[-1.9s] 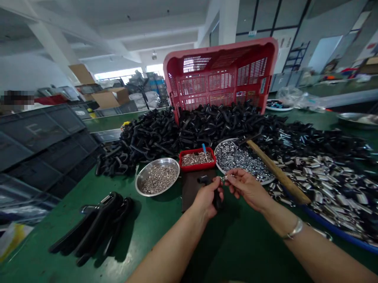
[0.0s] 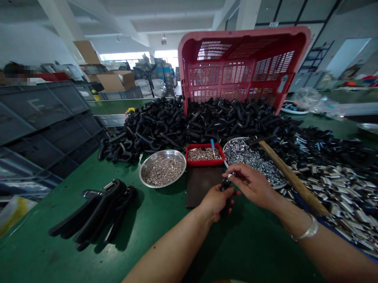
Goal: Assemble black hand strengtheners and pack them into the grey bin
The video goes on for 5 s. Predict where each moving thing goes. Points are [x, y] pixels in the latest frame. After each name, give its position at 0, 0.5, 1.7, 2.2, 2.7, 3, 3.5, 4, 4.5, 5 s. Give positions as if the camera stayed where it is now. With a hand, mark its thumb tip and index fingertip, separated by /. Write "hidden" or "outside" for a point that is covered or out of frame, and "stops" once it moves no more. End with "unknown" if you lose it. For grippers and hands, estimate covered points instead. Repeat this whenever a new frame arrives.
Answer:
black hand strengthener handle: [226, 193] [225, 189] [217, 190] [216, 190] [217, 186] [217, 184] [212, 183] [210, 174] stops
steel coil spring: [229, 177] [228, 177] [219, 176] [220, 175] [211, 172] [212, 172] [211, 170] [210, 163] stops
left hand: [236, 187]/[233, 188] [223, 176]/[231, 182] [221, 176]/[224, 178] [219, 175]/[223, 177] [217, 171]/[217, 176] [215, 170]/[218, 174] [212, 169]/[216, 173] [205, 171]/[212, 175] [204, 177]/[210, 181] [218, 172]/[216, 173]
right hand: [232, 177]/[227, 174] [251, 166]/[250, 169] [225, 176]/[223, 178] [227, 178]/[220, 170] [222, 175]/[217, 170] [274, 140]/[278, 141] [255, 154]/[253, 152] [215, 187]/[210, 177] [217, 194]/[208, 183] [222, 170]/[222, 183]

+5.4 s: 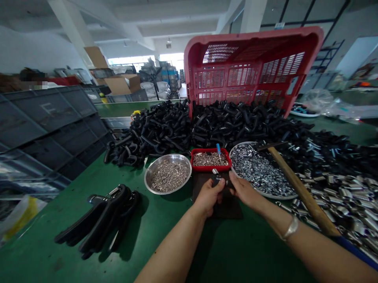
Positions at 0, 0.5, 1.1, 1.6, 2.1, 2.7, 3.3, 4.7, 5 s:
steel coil spring: [215, 172] [218, 175] [225, 182] [231, 187] stops
wooden-handled hammer: [299, 186] [299, 186] [299, 186] [299, 186] [299, 186] [299, 186] [299, 186] [272, 198] [265, 206]
left hand: [226, 178]/[222, 182] [225, 178]/[220, 183] [228, 207]/[217, 187] [213, 161]/[210, 160] [210, 155]/[208, 156] [225, 178]/[224, 178] [221, 172]/[221, 165] [228, 201]/[217, 182] [228, 201]/[216, 181]
right hand: [230, 175]/[230, 190] [228, 179]/[232, 193] [230, 188]/[222, 182] [276, 177]/[280, 173] [285, 178]/[289, 175] [283, 181]/[284, 176] [284, 181]/[284, 176] [294, 231]/[282, 201] [286, 229]/[270, 202]

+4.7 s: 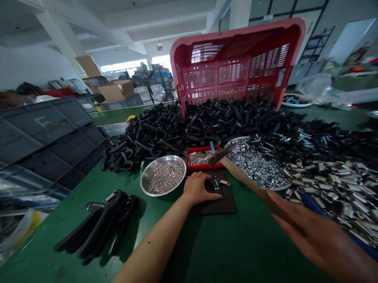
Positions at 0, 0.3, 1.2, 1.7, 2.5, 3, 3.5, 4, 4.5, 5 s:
black hand strengthener handle: [211, 186] [211, 186] [211, 174] [222, 190] [231, 185] [238, 188] [228, 194] [226, 205] [221, 194] [211, 187]
black hand strengthener handle: hidden hidden hidden hidden [216, 184] [220, 186] [217, 199] [214, 202] [210, 190] [206, 177]
steel coil spring: [224, 182] [224, 182] [225, 164] [232, 173] [238, 167] [235, 174] [229, 180] [225, 187] [223, 178] [214, 177]
wooden-handled hammer: [257, 189] [253, 198] [291, 184] stops
left hand: [221, 197]/[210, 179] [222, 197]/[210, 178] [231, 189]/[209, 169] [157, 152]/[158, 152] [208, 152]/[213, 157] [216, 162]/[220, 163] [218, 169]/[219, 181] [222, 175]/[220, 186] [212, 169]/[212, 168] [224, 196]/[205, 169]
right hand: [281, 219]/[268, 192] [274, 218]/[258, 194] [259, 173]/[259, 167] [226, 173]/[227, 179] [230, 171]/[230, 174] [229, 177]/[234, 182] [223, 183]/[225, 188] [218, 191]/[218, 192] [217, 177]/[215, 181] [212, 170]/[214, 179]

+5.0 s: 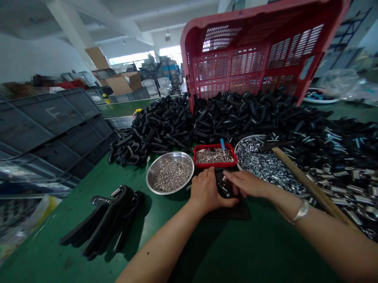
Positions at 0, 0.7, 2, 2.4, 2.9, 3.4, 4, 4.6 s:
wooden-handled hammer: [308, 184] [308, 184] [308, 184] [308, 184] [308, 184] [308, 184] [308, 184] [295, 201]
left hand: [238, 201]/[216, 168] [235, 194]/[219, 164] [222, 178]/[218, 179] [223, 177]/[220, 177] [225, 180]/[220, 180] [224, 182]/[221, 182] [236, 207]/[221, 173] [234, 207]/[221, 173]
right hand: [224, 170]/[226, 181] [221, 152]/[220, 153] [236, 174]/[234, 176] [235, 176]/[235, 179] [234, 175]/[235, 179] [232, 178]/[233, 178] [275, 178]/[273, 168] [302, 211]/[295, 184]

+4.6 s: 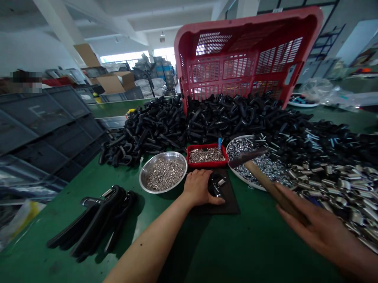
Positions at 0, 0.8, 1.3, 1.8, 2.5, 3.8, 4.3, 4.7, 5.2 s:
black hand strengthener handle: [214, 189] [214, 189] [213, 190] [207, 191] stops
black hand strengthener handle: [213, 179] [213, 179] [212, 181] [200, 178] [204, 177] stops
steel coil spring: [221, 182] [221, 182] [221, 182] [220, 172] [216, 176] stops
wooden-handled hammer: [276, 194] [267, 182] [287, 166] [286, 176] stops
small blue-handled screwdriver: [220, 146] [220, 146] [220, 146] [220, 146] [217, 145] [224, 164] [228, 164] [227, 165] [214, 170]
left hand: [224, 203]/[212, 173] [224, 205]/[210, 172] [220, 198]/[212, 180] [206, 159]/[208, 177] [205, 175]/[205, 167] stops
right hand: [282, 203]/[276, 180] [276, 197]/[268, 172] [274, 170]/[264, 161] [223, 175]/[218, 172] [216, 149]/[218, 144] [216, 166]/[221, 165] [221, 166]/[226, 164] [218, 166]/[223, 165] [210, 174]/[213, 173]

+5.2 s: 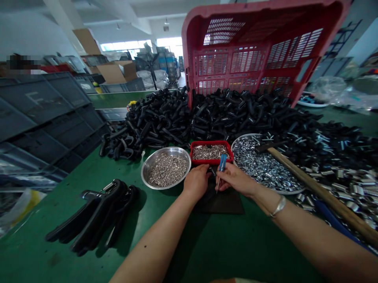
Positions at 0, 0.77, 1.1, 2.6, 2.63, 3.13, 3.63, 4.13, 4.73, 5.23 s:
black hand strengthener handle: [210, 176] [210, 176] [210, 176] [207, 174] [207, 175] [199, 181] stops
small blue-handled screwdriver: [221, 168] [241, 155] [228, 140] [219, 142] stops
left hand: [209, 174]/[210, 165] [215, 180]/[217, 178] [213, 179]/[214, 181] [209, 181]/[208, 177] [209, 182]/[208, 177] [179, 172]/[179, 171] [172, 164]/[171, 165] [174, 158]/[172, 160] [175, 160]/[174, 162] [184, 161]/[183, 161]
right hand: [217, 172]/[220, 171] [232, 156]/[235, 155] [225, 143]/[228, 142] [217, 182]/[216, 182] [216, 183]/[216, 183] [203, 166]/[199, 166] [176, 163]/[178, 163] [177, 160]/[175, 162] [212, 161]/[210, 162] [229, 169]/[225, 167]

